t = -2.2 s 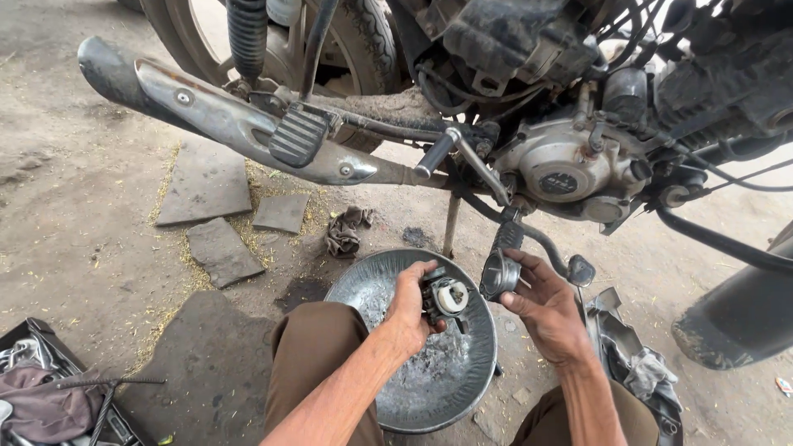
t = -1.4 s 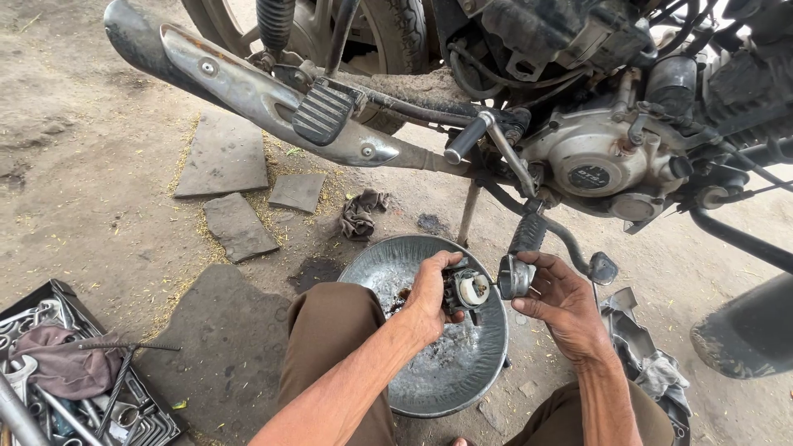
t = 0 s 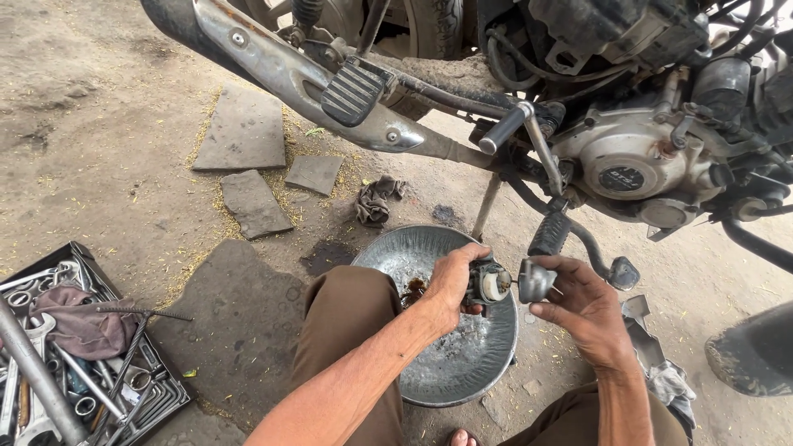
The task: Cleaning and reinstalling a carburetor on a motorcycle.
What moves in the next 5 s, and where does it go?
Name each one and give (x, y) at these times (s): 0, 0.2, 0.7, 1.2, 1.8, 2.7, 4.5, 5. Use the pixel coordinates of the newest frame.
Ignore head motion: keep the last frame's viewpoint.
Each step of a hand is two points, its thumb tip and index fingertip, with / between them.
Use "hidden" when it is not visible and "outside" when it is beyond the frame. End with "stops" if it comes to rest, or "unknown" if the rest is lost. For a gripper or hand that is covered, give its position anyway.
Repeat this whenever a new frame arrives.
carburetor body: (486, 282) (483, 284) (486, 282) (487, 257) (447, 225) (443, 226) hidden hidden
metal carburetor float bowl: (535, 281) (506, 288) (505, 285) (496, 262) (456, 233) (451, 236) hidden hidden
left hand: (483, 246)/(492, 265) (486, 249)/(493, 269) (486, 243)/(495, 264) (501, 253)/(494, 245) (451, 220)/(448, 218) (445, 223)/(443, 220) (409, 216)/(408, 218) (432, 234)/(431, 235)
right hand: (532, 309)/(536, 265) (509, 318)/(513, 276) (495, 316)/(513, 259) (513, 292)/(540, 243) (424, 303)/(424, 293) (413, 301)/(420, 284) unknown

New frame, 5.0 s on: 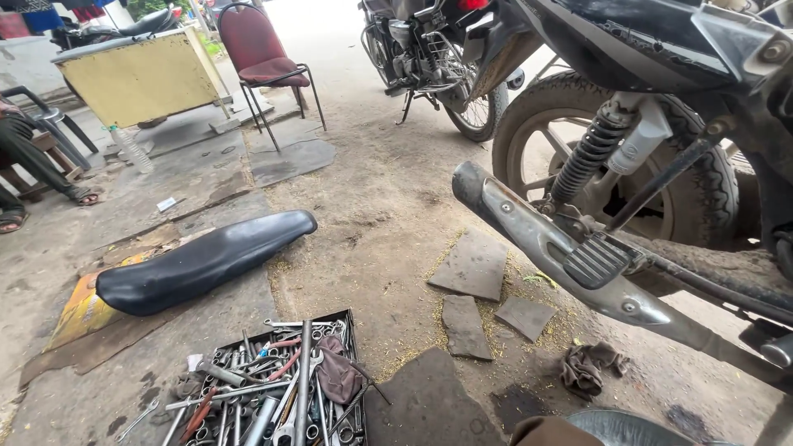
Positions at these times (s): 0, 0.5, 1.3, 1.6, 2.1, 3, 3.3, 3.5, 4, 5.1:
carburetor body: hidden hidden outside outside outside outside outside outside (706, 413) (734, 430)
left hand: (662, 406)/(660, 408) (715, 415)/(715, 424) outside outside outside outside outside outside outside/(712, 413) outside/(744, 428)

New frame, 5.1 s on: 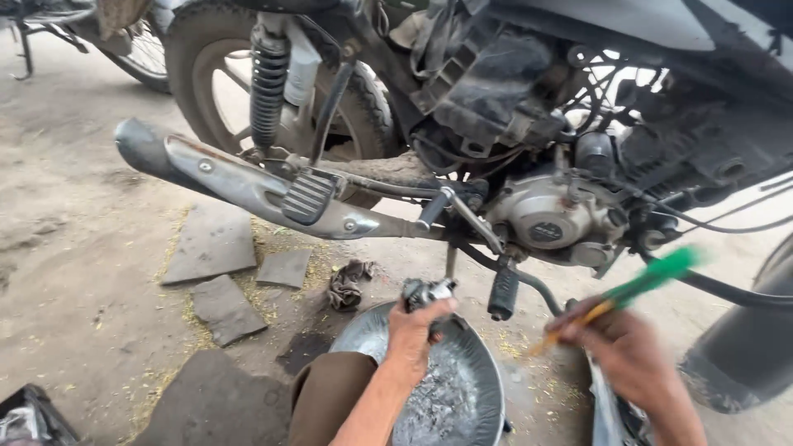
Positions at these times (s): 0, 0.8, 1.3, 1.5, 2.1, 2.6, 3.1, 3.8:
carburetor body: (426, 299) (462, 328) stops
green-handled screwdriver with yellow shaft: (613, 301) (615, 304) (601, 299) (604, 296) (598, 303) (596, 296) (593, 299) (612, 291)
left hand: (449, 306)/(431, 293) (495, 348)/(472, 329) (492, 350)/(469, 330) (492, 350)/(469, 331) (490, 347)/(466, 328) (493, 348)/(470, 331) (492, 349)/(469, 328) (476, 330)/(462, 326)
right hand: (557, 345)/(554, 334) (546, 314)/(558, 301) (529, 310)/(536, 292) (530, 313)/(553, 288) (513, 320)/(534, 294) (511, 315)/(534, 296) (509, 317)/(528, 302) (535, 314)/(548, 299)

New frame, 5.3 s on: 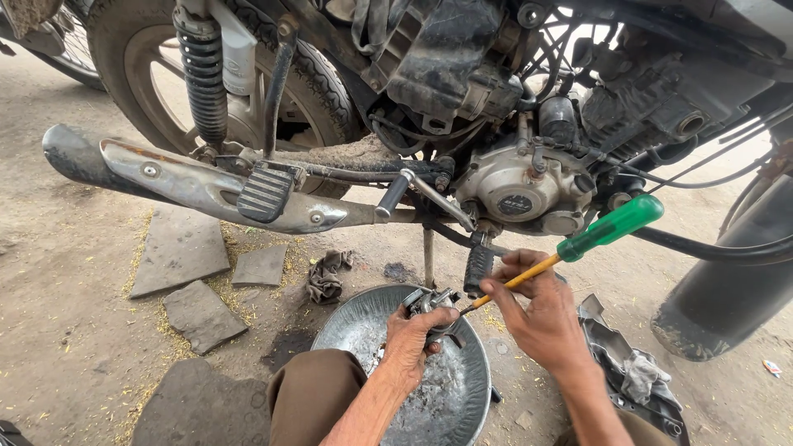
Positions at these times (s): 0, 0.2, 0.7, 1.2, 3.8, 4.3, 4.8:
carburetor body: (431, 307) (430, 305) (430, 304) (432, 305) (403, 297) stops
metal carburetor float bowl: (441, 322) (440, 322) (439, 320) (440, 320) (384, 306) (387, 305) hidden
left hand: (452, 313)/(434, 306) (452, 313)/(433, 305) (452, 313)/(433, 304) (452, 313)/(435, 304) (388, 286)/(390, 267) (393, 287)/(394, 265) (379, 281)/(399, 276)

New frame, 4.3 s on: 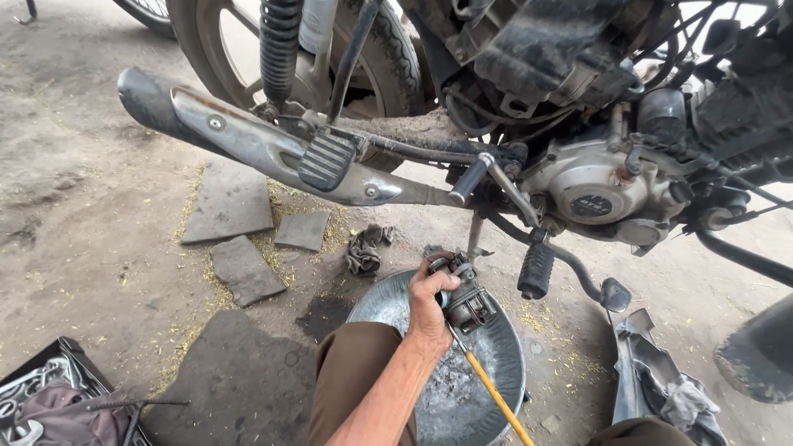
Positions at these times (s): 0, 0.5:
left hand: (450, 281)/(452, 257) (434, 272)/(454, 269)

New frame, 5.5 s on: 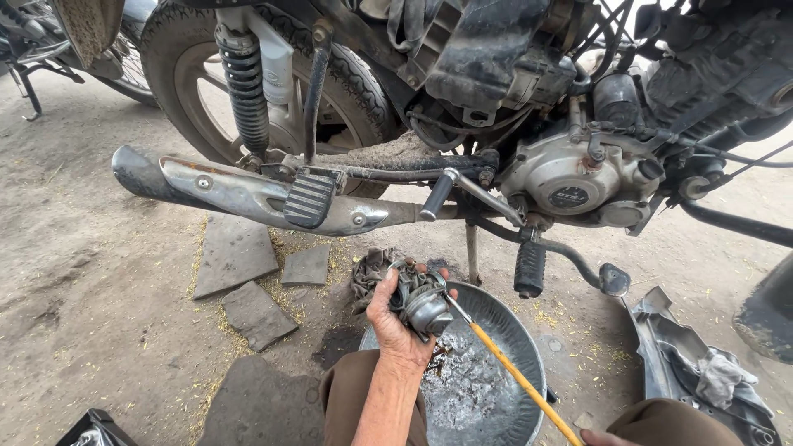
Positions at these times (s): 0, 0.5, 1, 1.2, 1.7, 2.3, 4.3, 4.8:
carburetor body: (416, 297) (428, 293) (449, 283) (470, 303) (436, 326) (464, 316) hidden (471, 267)
metal carburetor float bowl: (429, 313) (434, 313) (459, 300) (478, 326) (440, 351) (468, 342) hidden (489, 293)
round metal pan: (458, 369) (458, 369) (458, 369) (458, 369) (458, 369) (603, 383) hidden hidden
left hand: (390, 272)/(410, 263) (405, 270)/(426, 267) (447, 280)/(457, 265) (464, 302)/(473, 274) (435, 328)/(444, 292) (465, 316)/(466, 285) unknown

